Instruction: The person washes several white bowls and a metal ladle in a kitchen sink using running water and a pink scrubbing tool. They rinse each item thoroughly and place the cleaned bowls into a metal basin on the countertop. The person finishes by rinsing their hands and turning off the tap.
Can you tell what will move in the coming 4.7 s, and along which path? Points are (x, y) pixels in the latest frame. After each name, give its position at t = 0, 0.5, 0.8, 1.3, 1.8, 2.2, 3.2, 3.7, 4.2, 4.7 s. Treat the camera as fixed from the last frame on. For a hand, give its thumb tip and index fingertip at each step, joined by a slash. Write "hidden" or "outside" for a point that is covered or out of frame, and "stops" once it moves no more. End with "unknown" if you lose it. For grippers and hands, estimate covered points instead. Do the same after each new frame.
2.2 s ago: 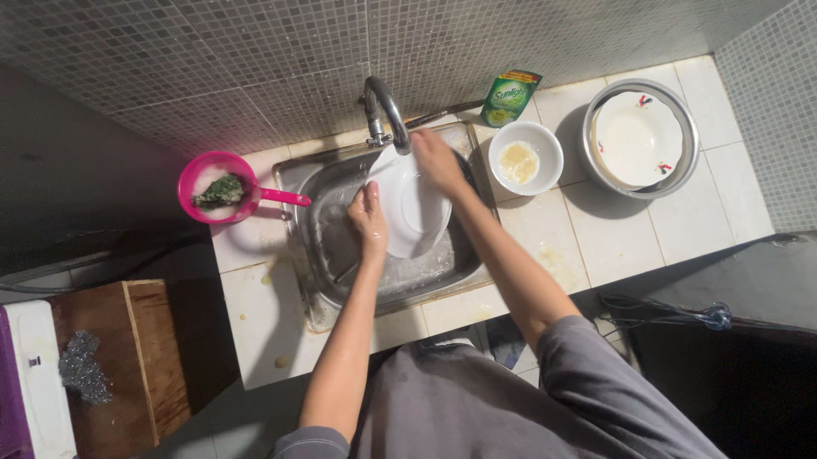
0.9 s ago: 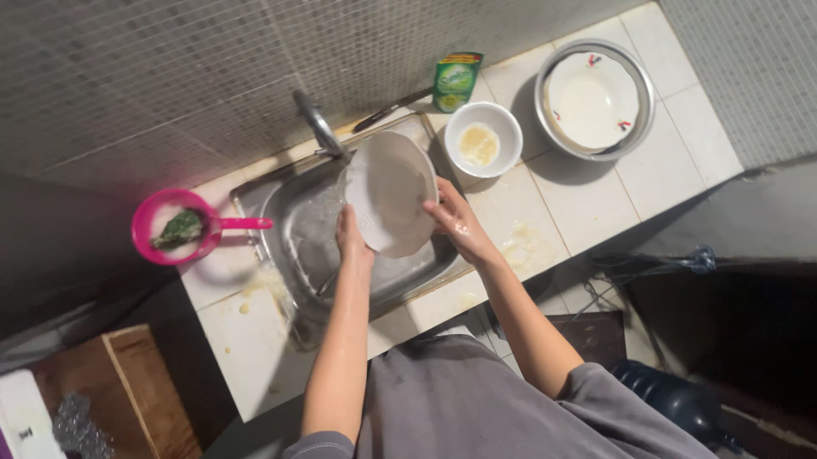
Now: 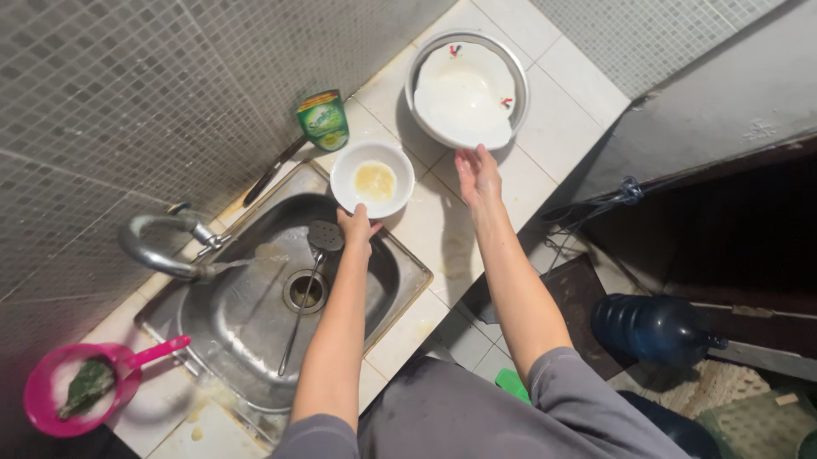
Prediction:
small white bowl with rooster print: (371, 179) (284, 261) (230, 275) (237, 297) (249, 264) (217, 281) (226, 265) (217, 289) (226, 279) (254, 286)
left hand: (362, 205)/(355, 203) (258, 259)/(254, 260) (185, 305)/(192, 299) (189, 278)/(214, 293) (218, 274)/(201, 258) (157, 311)/(147, 297) (177, 284)/(182, 275) (198, 304)/(214, 275) (211, 289)/(223, 270) (204, 294)/(216, 290)
right hand: (480, 147)/(480, 145) (300, 265)/(292, 252) (211, 234)/(213, 233) (219, 270)/(211, 256) (264, 209)/(259, 221) (216, 217)/(204, 240) (243, 217)/(229, 227) (248, 331)/(252, 319) (261, 317)/(249, 312) (226, 243)/(243, 242)

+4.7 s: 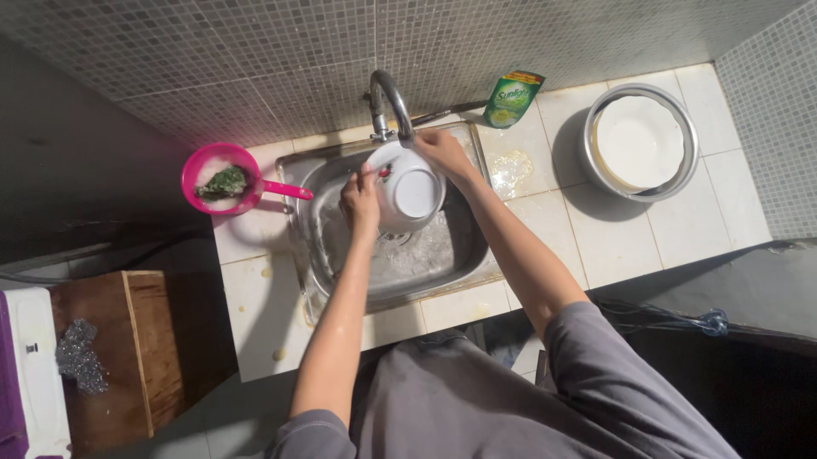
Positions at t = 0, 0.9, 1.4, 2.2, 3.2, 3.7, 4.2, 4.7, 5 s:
small white bowl with rooster print: (405, 186) (411, 166) (394, 186) (477, 185) (639, 144) stops
long-handled perforated metal ladle: (382, 237) (382, 237) (382, 237) (401, 216) (439, 207) (405, 203) (402, 227) (395, 236) (392, 227)
left hand: (370, 165)/(370, 170) (371, 160)/(391, 165) (341, 174)/(376, 178) (365, 253)/(358, 234) (421, 191)/(426, 205) (400, 162)/(413, 163) (407, 192)/(410, 201) (403, 219)/(404, 242) (402, 220)/(405, 221)
right hand: (409, 139)/(416, 149) (403, 214)/(393, 200) (401, 229)/(395, 218) (519, 205)/(514, 201) (544, 171)/(547, 147) (390, 133)/(391, 153) (401, 263)/(403, 274) (413, 138)/(398, 123) (425, 153)/(414, 149)

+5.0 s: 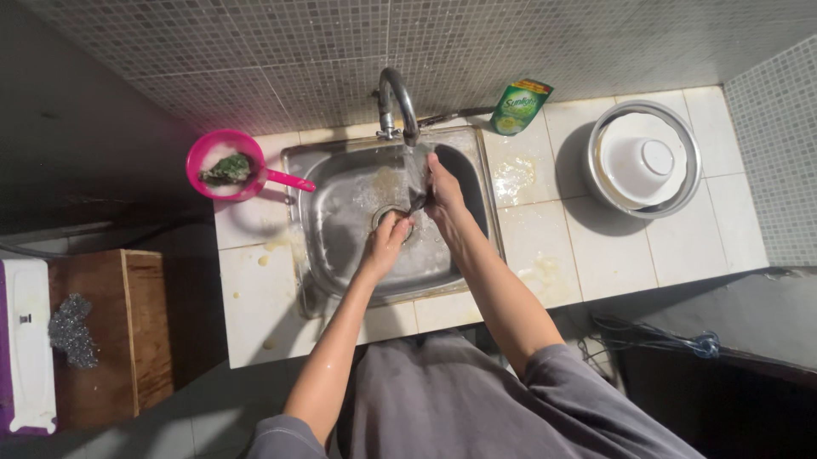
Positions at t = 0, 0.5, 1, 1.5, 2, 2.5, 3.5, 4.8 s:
long-handled perforated metal ladle: (396, 227) (373, 230) (366, 234) (392, 224) (403, 221) (522, 195) (601, 179) (601, 179)
left hand: (406, 221)/(408, 222) (382, 213)/(377, 200) (390, 191)/(381, 199) (409, 205)/(405, 218) (408, 204)/(409, 222) (488, 195)/(502, 197) (502, 297)/(508, 281) (468, 250)/(448, 214)
right hand: (432, 155)/(422, 151) (415, 152)/(404, 150) (414, 166)/(409, 180) (412, 171)/(412, 157) (443, 180)/(427, 179) (530, 229)/(538, 214) (593, 230)/(613, 207) (547, 201)/(583, 186)

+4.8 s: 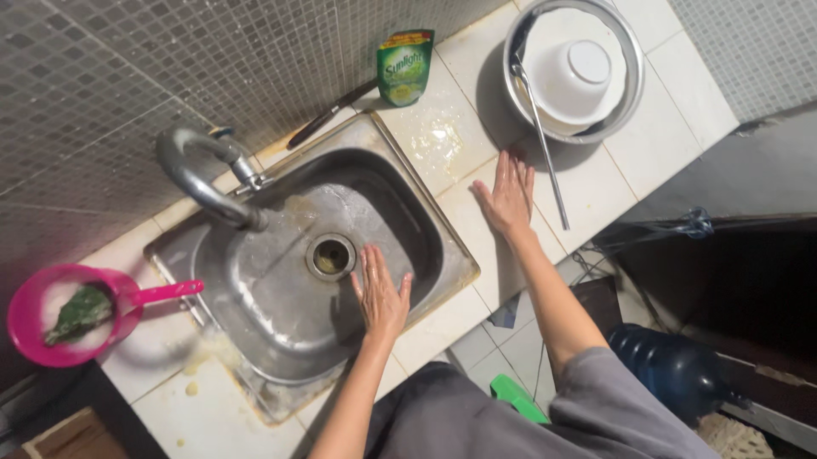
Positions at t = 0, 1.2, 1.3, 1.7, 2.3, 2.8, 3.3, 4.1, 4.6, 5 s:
left hand: (409, 274)/(371, 246) (286, 197)/(289, 205) (288, 199)/(295, 212) (302, 237)/(308, 238) (260, 237)/(264, 228) (156, 130)/(223, 124) (267, 227)/(278, 225) outside (160, 436)/(106, 441) (247, 330)/(196, 315)
right hand: (472, 182)/(504, 148) (355, 220)/(350, 187) (384, 176)/(402, 137) (315, 188)/(305, 190) (261, 177)/(248, 180) (225, 133)/(223, 157) (210, 283)/(149, 276) outside outside/(148, 451) (246, 306)/(235, 278)

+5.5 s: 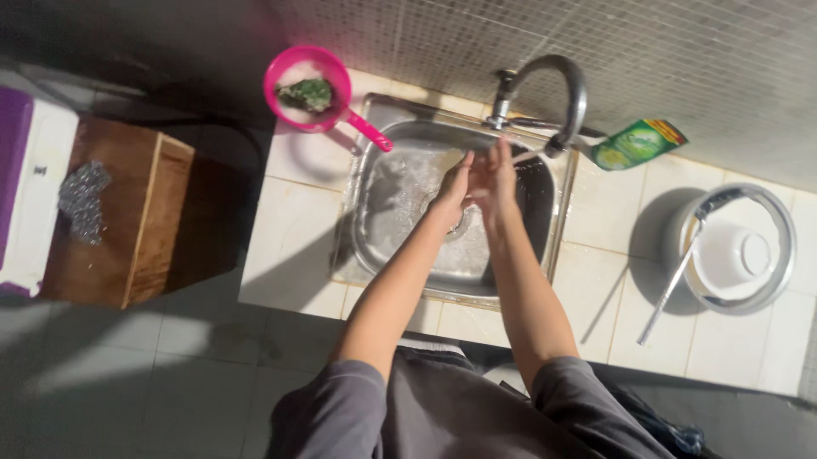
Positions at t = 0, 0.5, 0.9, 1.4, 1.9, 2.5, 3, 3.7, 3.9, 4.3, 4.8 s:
left hand: (468, 156)/(481, 161) (406, 174)/(417, 176) (318, 215)/(290, 177) (396, 195)/(393, 169) (491, 148)/(499, 167) (360, 310)/(368, 257) (458, 213)/(457, 219) (504, 154)/(515, 165) (523, 164)/(518, 159) (510, 169)/(514, 153) (484, 181)/(490, 173)
right hand: (504, 142)/(491, 146) (417, 203)/(415, 197) (282, 316)/(271, 283) (357, 201)/(363, 177) (500, 151)/(481, 167) (347, 313)/(353, 274) (502, 200)/(495, 208) (514, 168)/(504, 166) (495, 169)/(515, 156) (511, 140)/(516, 139) (512, 125)/(499, 136)

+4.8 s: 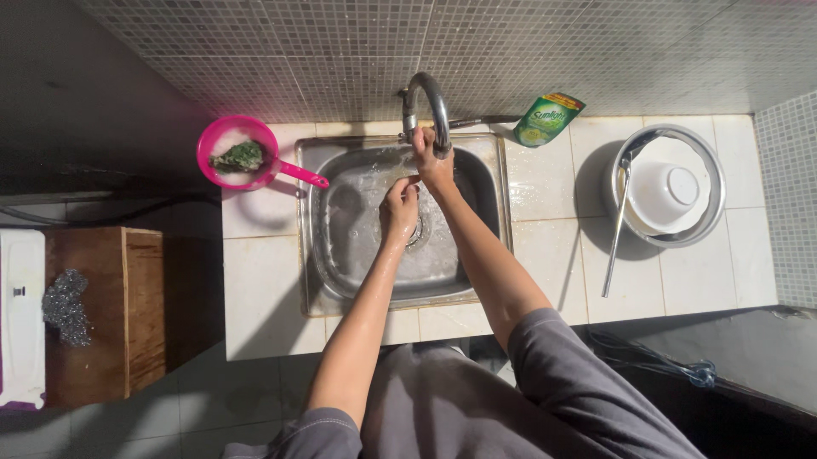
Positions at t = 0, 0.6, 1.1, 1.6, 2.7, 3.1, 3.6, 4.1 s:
left hand: (412, 185)/(416, 176) (419, 211)/(432, 220) (385, 275)/(369, 250) (413, 244)/(388, 190) (414, 245)/(392, 193) (386, 293)/(378, 251) (337, 415)/(335, 397) outside/(339, 452)
right hand: (420, 128)/(414, 141) (417, 208)/(423, 221) (454, 272)/(443, 246) (411, 237)/(439, 185) (417, 239)/(442, 191) (462, 289)/(472, 250) (498, 394)/(500, 377) (501, 446)/(496, 431)

